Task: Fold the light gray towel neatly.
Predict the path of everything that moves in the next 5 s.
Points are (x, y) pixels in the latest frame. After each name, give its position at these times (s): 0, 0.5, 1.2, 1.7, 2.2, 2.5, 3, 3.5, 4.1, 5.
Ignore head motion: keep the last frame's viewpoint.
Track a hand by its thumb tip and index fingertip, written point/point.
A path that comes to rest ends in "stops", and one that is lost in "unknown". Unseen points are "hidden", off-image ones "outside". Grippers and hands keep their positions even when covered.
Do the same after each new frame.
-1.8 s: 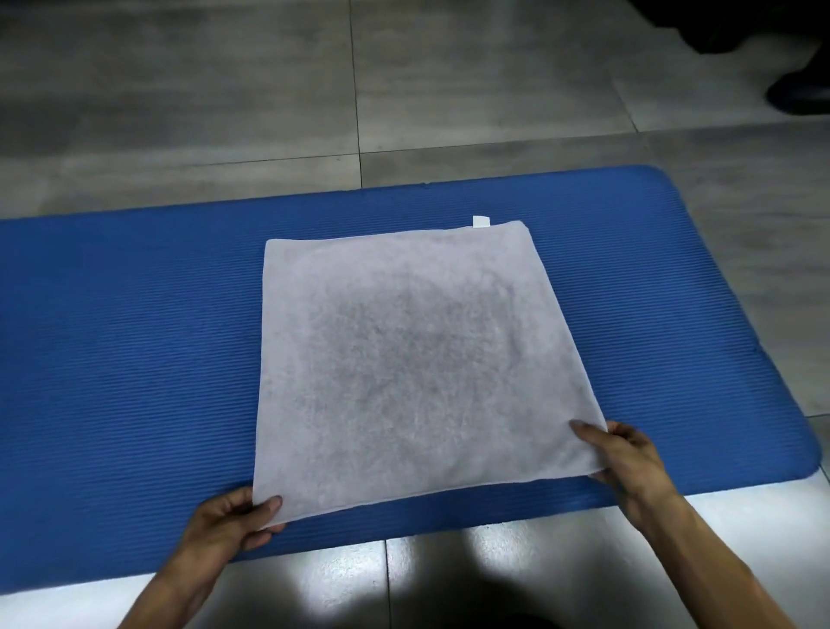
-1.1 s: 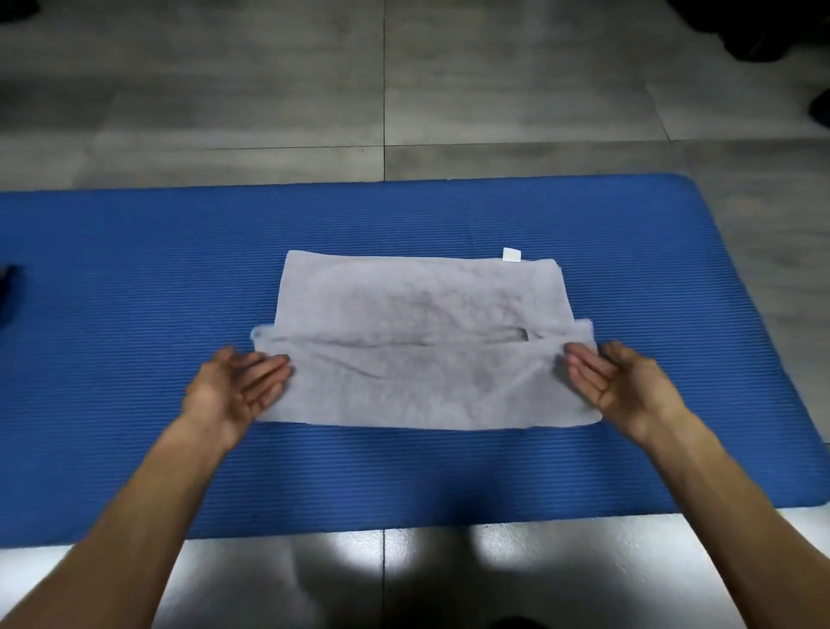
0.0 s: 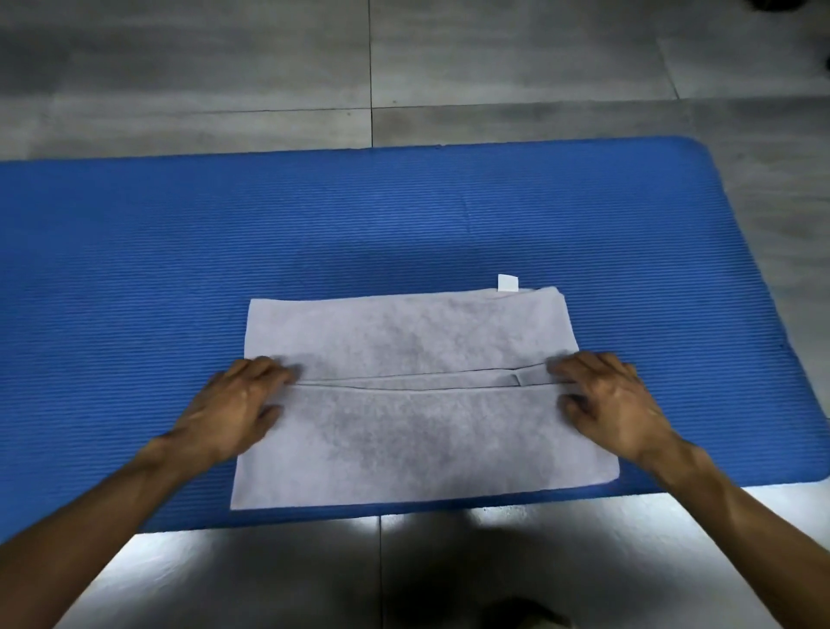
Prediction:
light gray towel: (418, 396) (414, 391) (416, 367) (424, 366) (481, 362) (510, 363) (501, 364) (511, 407) (468, 350) (463, 373)
left hand: (277, 412)/(291, 378) (255, 403)/(259, 385) (260, 322)/(240, 310) (285, 393)/(278, 376) (427, 380)/(426, 351) (420, 410)/(428, 388) (454, 379)/(458, 325) (449, 438)/(424, 392) (383, 309)/(381, 309) (388, 435)/(381, 399)
right hand: (567, 404)/(555, 378) (562, 383)/(550, 363) (556, 285)/(560, 277) (383, 382)/(384, 363) (516, 335)/(511, 289) (572, 333)/(565, 294) (518, 335)/(528, 303) (561, 422)/(581, 403) (604, 318)/(593, 321) (499, 335)/(502, 305)

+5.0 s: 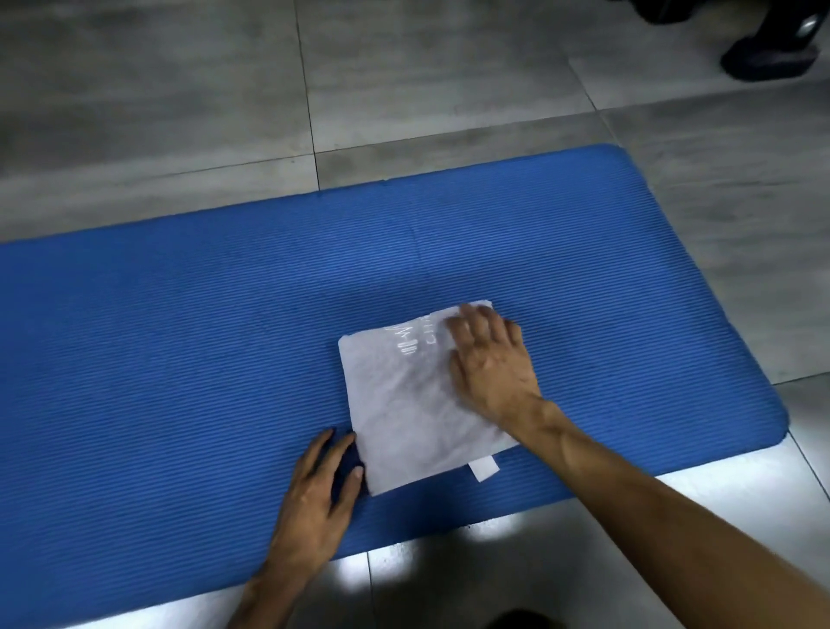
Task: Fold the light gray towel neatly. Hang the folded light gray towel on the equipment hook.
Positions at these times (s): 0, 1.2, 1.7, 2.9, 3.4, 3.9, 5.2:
light gray towel: (428, 396) hidden hidden hidden hidden hidden outside

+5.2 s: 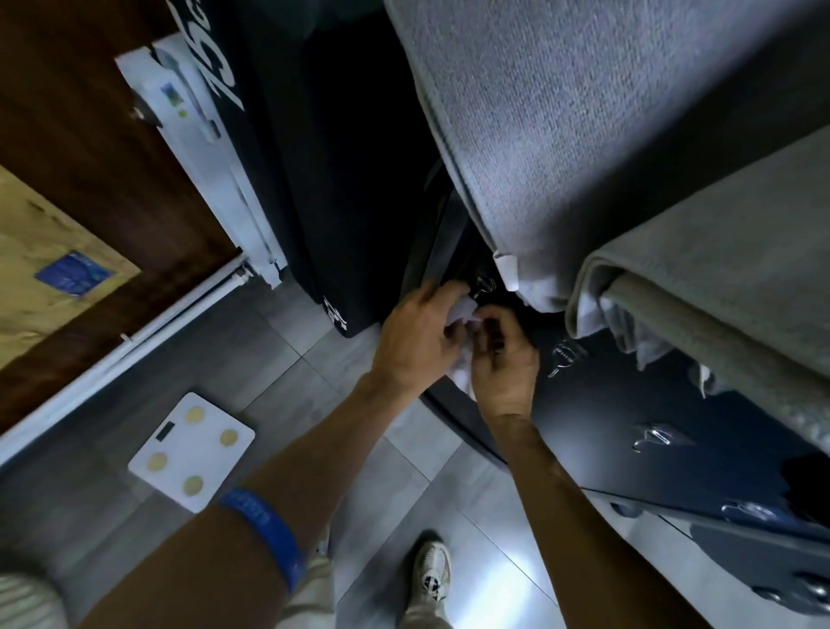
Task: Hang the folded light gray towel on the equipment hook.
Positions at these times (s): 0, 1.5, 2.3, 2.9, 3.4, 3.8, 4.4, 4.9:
light gray towel: (462, 344) (433, 337) stops
left hand: (459, 322)/(465, 293) outside unknown
right hand: (480, 323)/(477, 315) outside unknown

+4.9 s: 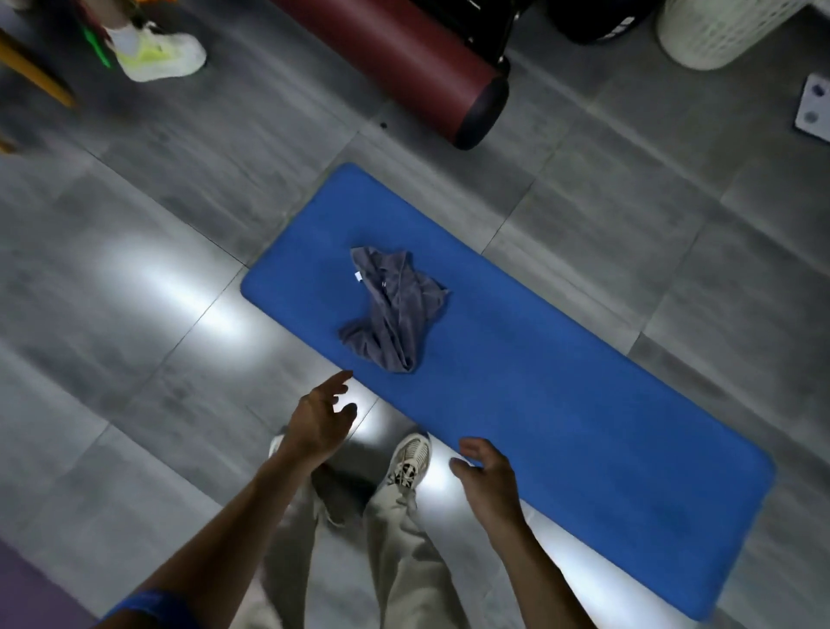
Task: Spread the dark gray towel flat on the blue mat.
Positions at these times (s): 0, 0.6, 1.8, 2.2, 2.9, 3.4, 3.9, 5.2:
dark gray towel: (396, 309) (394, 309) (511, 361) (725, 479) outside outside outside outside
left hand: (352, 404)/(350, 370) (360, 360)/(363, 343) (508, 325)/(483, 262) (620, 333)/(666, 349) outside outside outside outside
right hand: (451, 462)/(455, 444) (390, 365)/(395, 354) (593, 352)/(605, 346) outside unknown

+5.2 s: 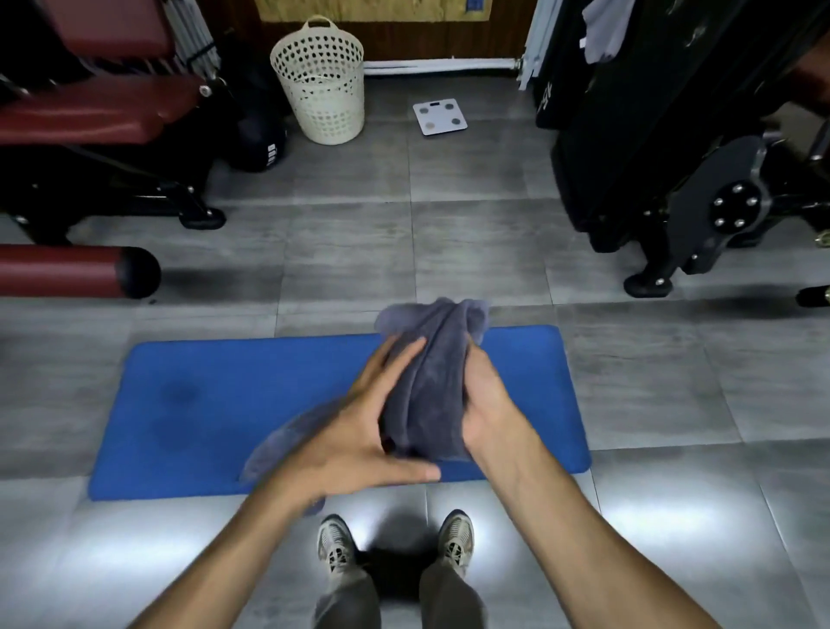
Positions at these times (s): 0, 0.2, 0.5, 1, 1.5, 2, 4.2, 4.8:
dark gray towel: (423, 383) (393, 378) (367, 360) (382, 397) (393, 437) (393, 397) (380, 322) (395, 369)
left hand: (438, 458)/(412, 331) (383, 398)/(357, 339) (330, 345)/(342, 345) (340, 343)/(334, 347) (417, 388)/(394, 376) (393, 354)/(362, 335) (233, 336)/(235, 334) (318, 412)/(321, 409)
right hand: (441, 333)/(426, 336) (409, 320)/(392, 325) (368, 450)/(373, 383) (440, 378)/(428, 365) (429, 385)/(441, 381) (429, 395)/(429, 376) (528, 304)/(530, 303) (483, 394)/(479, 393)

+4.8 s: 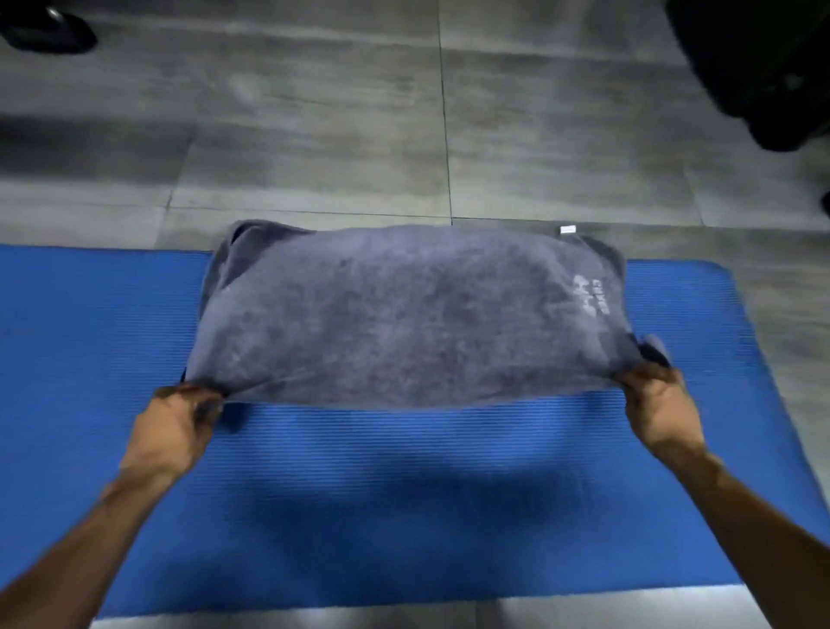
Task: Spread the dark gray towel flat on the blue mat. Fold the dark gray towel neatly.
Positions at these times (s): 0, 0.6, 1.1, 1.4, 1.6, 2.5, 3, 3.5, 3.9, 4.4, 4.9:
dark gray towel: (418, 318) (419, 387) (409, 421) (403, 409) (419, 403) (441, 393) (428, 417) (389, 426) (382, 421) (390, 420) (361, 427)
left hand: (212, 415)/(221, 408) (228, 506)/(233, 495) (318, 500)/(316, 495) (435, 541)/(453, 498) (465, 505)/(475, 439) (470, 491)/(490, 417) (460, 491)/(483, 437) (238, 500)/(222, 477) (230, 486)/(210, 480) (267, 487)/(252, 486) (84, 546)/(64, 547)
right hand: (633, 388)/(614, 384) (626, 495)/(610, 482) (648, 500)/(648, 484) (678, 514)/(672, 505) (693, 495)/(690, 490) (621, 374)/(642, 340) (616, 447)/(627, 426) (288, 383)/(280, 367) (187, 311)/(198, 293) (210, 303)/(197, 305) (214, 320)/(200, 325)

